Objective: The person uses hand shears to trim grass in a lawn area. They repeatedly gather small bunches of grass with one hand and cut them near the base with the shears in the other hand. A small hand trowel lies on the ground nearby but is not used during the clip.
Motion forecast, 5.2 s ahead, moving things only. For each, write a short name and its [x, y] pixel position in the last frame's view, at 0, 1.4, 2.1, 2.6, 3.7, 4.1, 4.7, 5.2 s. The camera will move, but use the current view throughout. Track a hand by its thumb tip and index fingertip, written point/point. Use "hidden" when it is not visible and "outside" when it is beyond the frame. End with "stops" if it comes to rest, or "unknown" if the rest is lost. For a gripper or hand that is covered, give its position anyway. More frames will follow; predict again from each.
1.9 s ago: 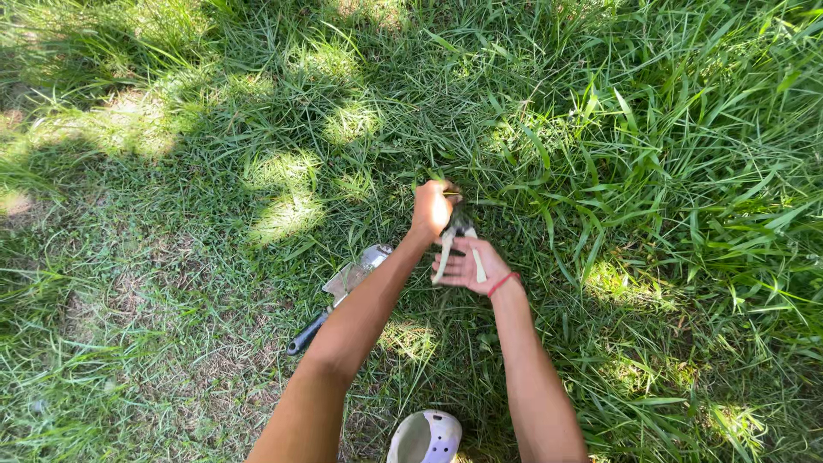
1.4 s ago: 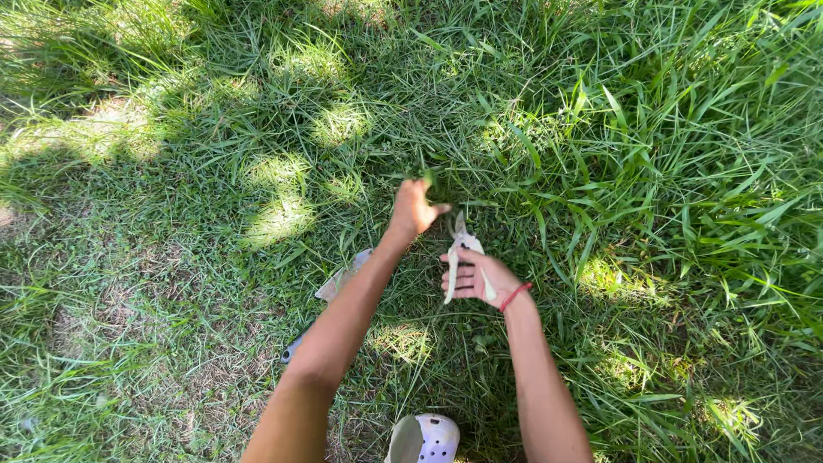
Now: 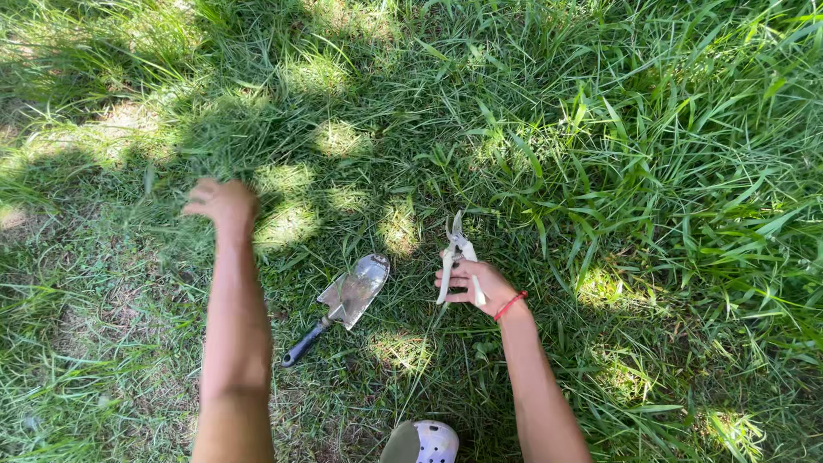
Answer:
white-handled garden shears: [459, 251] [430, 216] [472, 213] [457, 213] [459, 234] [447, 238] [437, 246] [429, 249]
metal hand trowel with black handle: [345, 301] [345, 301] [345, 301] [345, 301] [345, 301] [345, 301] [345, 301] [292, 253]
bunch of green grass: hidden [431, 170] [463, 163] [440, 155] [342, 98] hidden hidden hidden
left hand: [248, 197]/[232, 194] [406, 168]/[415, 172] [441, 175]/[449, 174] [430, 154]/[430, 151] [304, 102]/[307, 104] [369, 205]/[371, 182] [343, 235]/[334, 219] [293, 196]/[292, 187]
right hand: [456, 264]/[442, 258] [425, 208]/[418, 225] [470, 196]/[456, 220] [469, 191]/[442, 210] [455, 232]/[439, 238] [450, 235]/[435, 242] [437, 245]/[425, 250] [431, 254]/[413, 254]

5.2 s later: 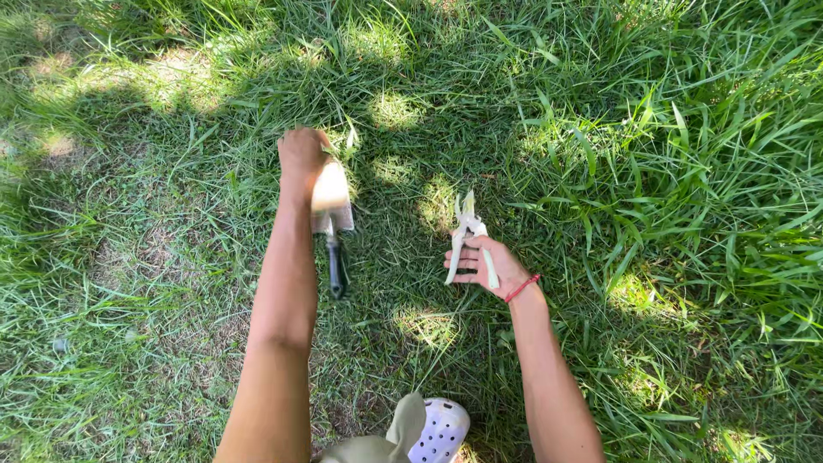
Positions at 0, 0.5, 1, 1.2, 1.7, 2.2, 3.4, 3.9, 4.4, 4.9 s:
white-handled garden shears: [468, 231] [423, 210] [440, 210] [457, 194] [416, 210] [415, 209] [513, 266] [577, 276] [589, 285] [572, 275]
bunch of green grass: hidden hidden hidden hidden hidden hidden hidden hidden [556, 198] [581, 180]
left hand: [340, 160]/[341, 150] [418, 175]/[419, 169] [409, 165]/[407, 159] [408, 164]/[407, 159] [404, 163]/[406, 159] [394, 149]/[394, 136] [526, 249]/[524, 252] [588, 243]/[587, 235] [567, 242]/[553, 223] [577, 204]/[583, 187]
right hand: [471, 236]/[451, 234] [428, 206]/[405, 212] [443, 205]/[422, 217] [462, 179]/[438, 194] [416, 207]/[402, 221] [417, 205]/[403, 222] [529, 281]/[491, 275] [604, 274]/[554, 275] [620, 285]/[560, 285] [604, 279]/[556, 287]

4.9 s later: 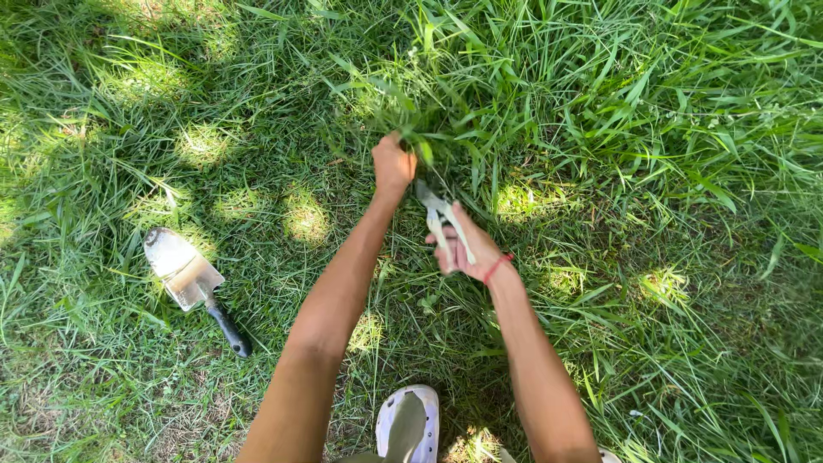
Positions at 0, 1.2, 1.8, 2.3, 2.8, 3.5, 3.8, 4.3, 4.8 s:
white-handled garden shears: [438, 216] [450, 217] [437, 224] [427, 216] [412, 205] [442, 247] [418, 222] [416, 226] [432, 213]
bunch of green grass: [406, 129] [396, 141] [388, 146] [385, 146] [391, 147] [397, 175] [396, 174] [375, 183] hidden
left hand: [414, 151]/[412, 133] [409, 159]/[399, 152] [406, 165]/[389, 159] [391, 171]/[392, 158] [383, 177]/[383, 168] [401, 195]/[409, 192] [398, 191]/[405, 191] [372, 192]/[369, 176] [402, 179]/[384, 173]
right hand: [464, 205]/[432, 233] [468, 201]/[437, 237] [459, 207]/[435, 232] [442, 203]/[420, 238] [415, 187]/[404, 224] [460, 235]/[428, 268] [431, 209]/[405, 242] [432, 211]/[407, 246] [444, 199]/[419, 228]

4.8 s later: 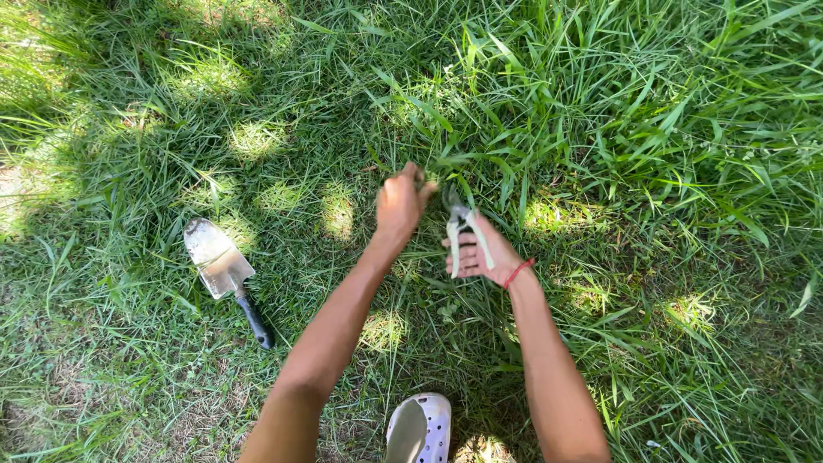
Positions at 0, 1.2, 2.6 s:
white-handled garden shears: [460, 223] [458, 201] [441, 219]
left hand: [433, 187]/[416, 180] [414, 186]/[416, 184] [426, 194]/[427, 186]
right hand: [474, 210]/[445, 236] [463, 182]/[446, 214] [455, 203]/[428, 234]

